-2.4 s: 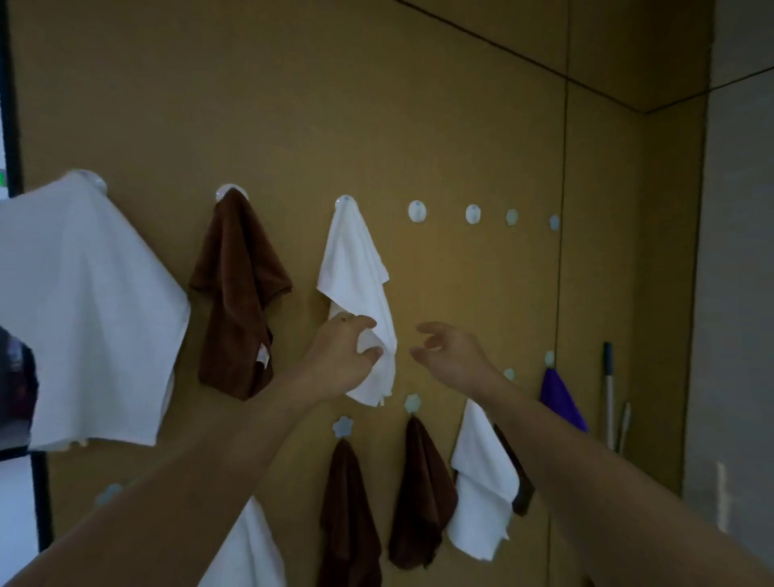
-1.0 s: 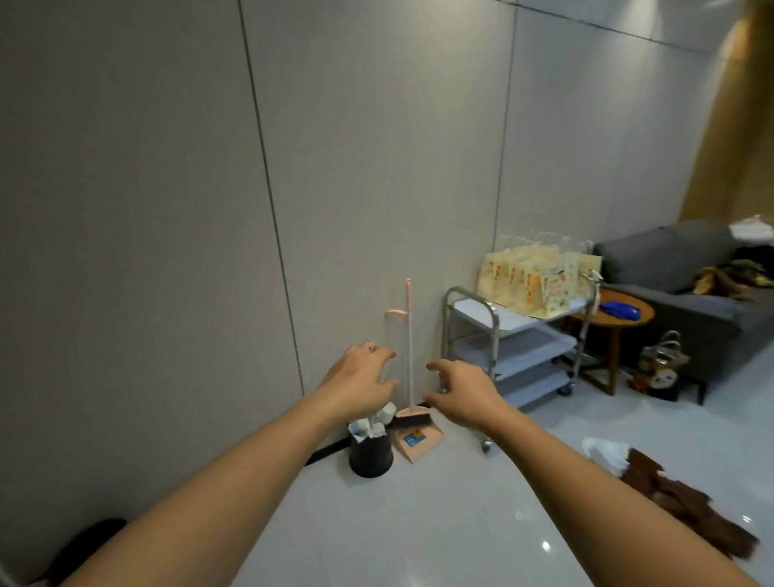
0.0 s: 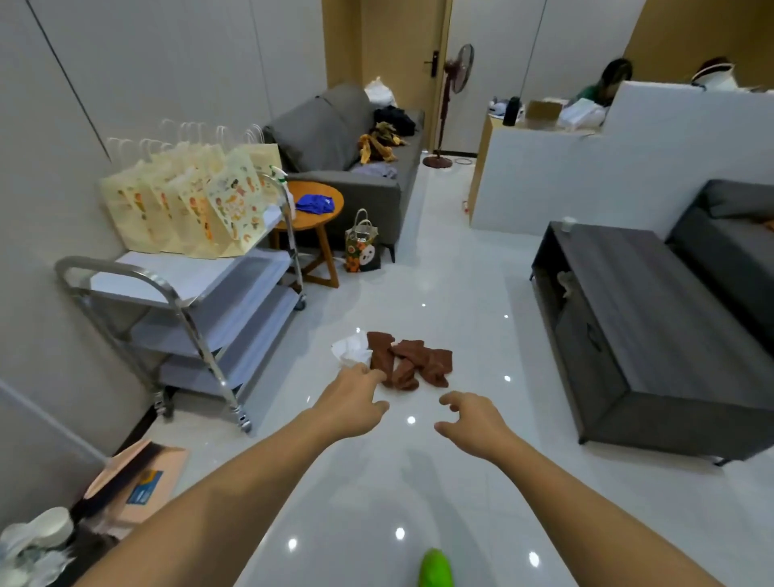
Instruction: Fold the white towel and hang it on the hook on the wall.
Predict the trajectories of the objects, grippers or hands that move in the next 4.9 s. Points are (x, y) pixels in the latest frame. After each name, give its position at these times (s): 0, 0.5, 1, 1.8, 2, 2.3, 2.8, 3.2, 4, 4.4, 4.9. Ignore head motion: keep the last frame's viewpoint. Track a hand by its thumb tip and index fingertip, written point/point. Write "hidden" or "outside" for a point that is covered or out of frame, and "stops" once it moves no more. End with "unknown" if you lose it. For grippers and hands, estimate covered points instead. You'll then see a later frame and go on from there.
white towel: (352, 351) (352, 351) (352, 351) (352, 351) (352, 351) (352, 351) (352, 351) (351, 348) (376, 277) (409, 237) (467, 191)
left hand: (387, 399)/(383, 372) (416, 361)/(408, 350) (398, 320)/(392, 316) (375, 295)/(370, 299) (373, 299)/(367, 304) (374, 314)/(368, 319) (347, 351)/(345, 355) (335, 352)/(334, 354) (366, 262)/(364, 258) (419, 188)/(418, 190) (472, 142)/(472, 145)
right hand: (436, 423)/(443, 397) (472, 370)/(475, 361) (445, 327)/(449, 325) (422, 300)/(425, 303) (417, 302)/(419, 306) (405, 312)/(405, 315) (347, 344)/(352, 351) (356, 346)/(353, 344) (385, 254)/(384, 263) (412, 206)/(410, 209) (479, 155)/(476, 160)

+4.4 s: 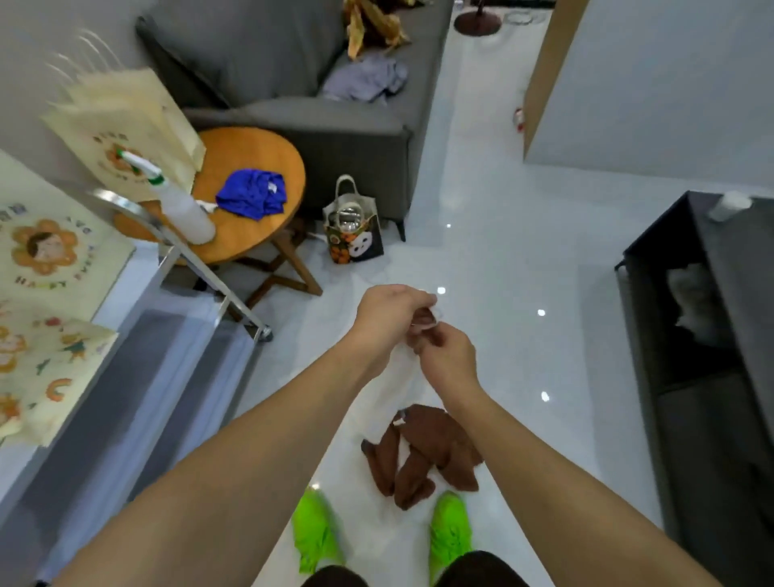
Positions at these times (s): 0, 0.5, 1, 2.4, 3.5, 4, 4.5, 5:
white towel: (414, 357) (582, 329) outside hidden outside outside outside outside
left hand: (433, 301)/(431, 307) (706, 300)/(704, 319) outside unknown
right hand: (415, 334)/(410, 339) (709, 326)/(685, 345) outside unknown

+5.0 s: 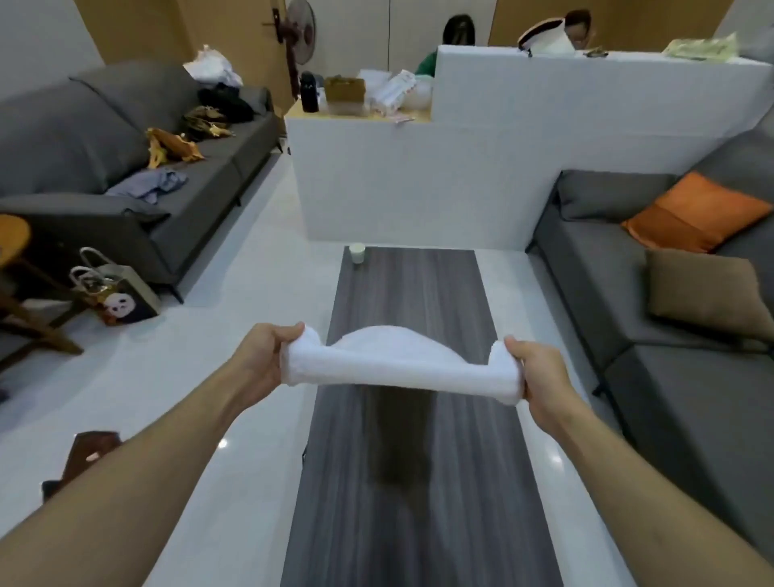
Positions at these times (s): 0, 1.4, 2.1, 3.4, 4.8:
white towel: (399, 362) (395, 478) (396, 460) (389, 553) hidden
left hand: (298, 331)/(312, 340) (339, 431)/(340, 439) (334, 473)/(326, 484) outside unknown
right hand: (505, 343)/(494, 355) (454, 427)/(455, 434) (410, 483)/(433, 469) (474, 577)/(478, 582) unknown

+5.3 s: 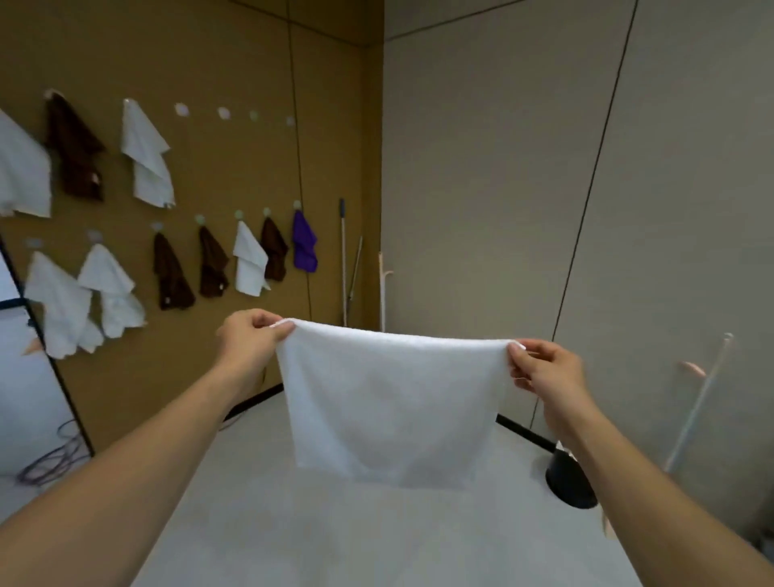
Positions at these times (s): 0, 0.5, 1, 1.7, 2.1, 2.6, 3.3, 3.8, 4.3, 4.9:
white towel: (392, 404) (348, 333) (298, 247) (257, 218) (246, 196) (221, 181) (195, 155) (194, 158) stops
left hand: (291, 321)/(287, 325) (267, 239)/(278, 240) (277, 223)/(270, 211) (229, 174)/(234, 173) (218, 160)/(227, 158) (187, 147)/(204, 138) (174, 112)/(177, 101) (179, 121)/(186, 125) (191, 138)/(181, 132) (200, 193)/(191, 184)
right hand: (509, 345)/(508, 347) (418, 242)/(415, 242) (306, 221)/(314, 208) (269, 177)/(271, 182) (260, 162)/(261, 160) (235, 147)/(221, 140) (196, 112)/(186, 99) (196, 120)/(200, 125) (206, 140)/(199, 145) (219, 190)/(218, 185)

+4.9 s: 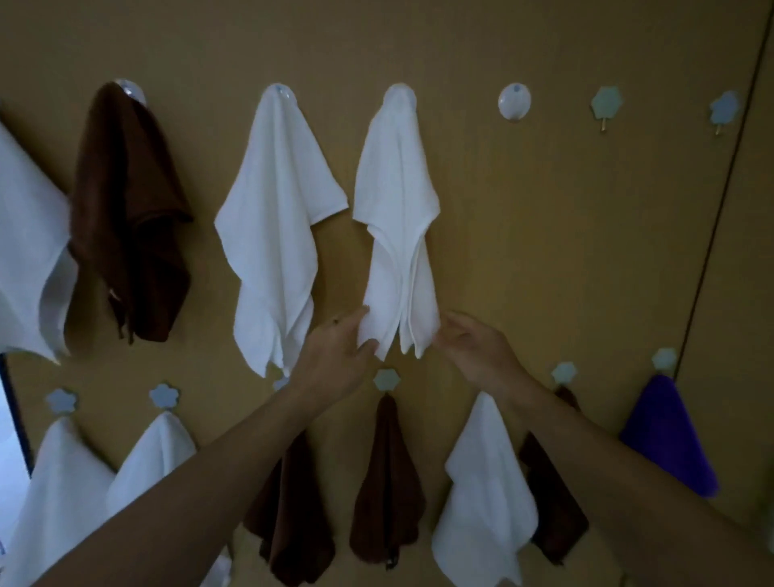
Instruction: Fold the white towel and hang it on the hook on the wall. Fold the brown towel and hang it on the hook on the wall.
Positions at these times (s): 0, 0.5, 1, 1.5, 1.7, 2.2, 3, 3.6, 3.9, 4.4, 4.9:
left hand: (373, 340)/(364, 307) outside/(441, 542) unknown
right hand: (432, 335)/(440, 310) outside unknown

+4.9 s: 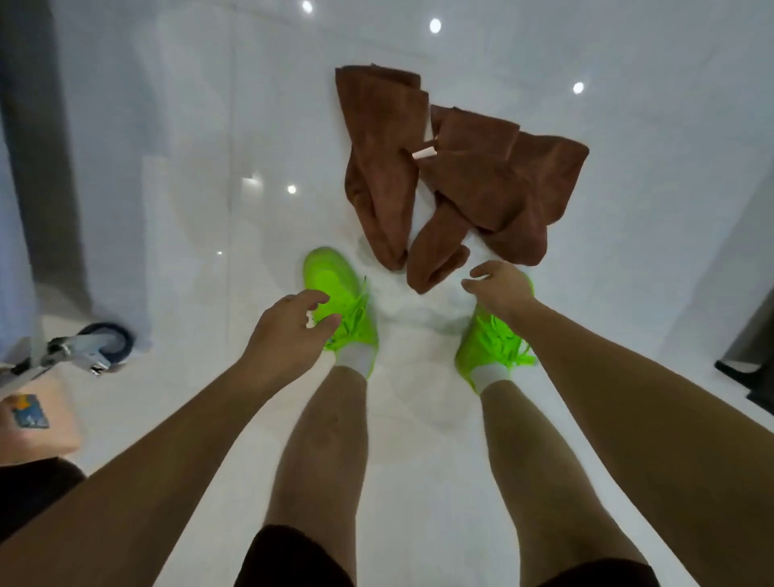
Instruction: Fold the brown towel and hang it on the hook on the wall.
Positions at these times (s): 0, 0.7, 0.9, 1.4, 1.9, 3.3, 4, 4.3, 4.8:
brown towel: (447, 218) (442, 225) (449, 227) (564, 252) hidden hidden hidden hidden hidden
left hand: (338, 316)/(330, 299) (380, 319)/(374, 311) (390, 319)/(385, 311) (535, 322)/(525, 278) unknown
right hand: (463, 284)/(470, 280) (443, 274)/(450, 264) (451, 273)/(468, 270) (547, 296)/(590, 312) unknown

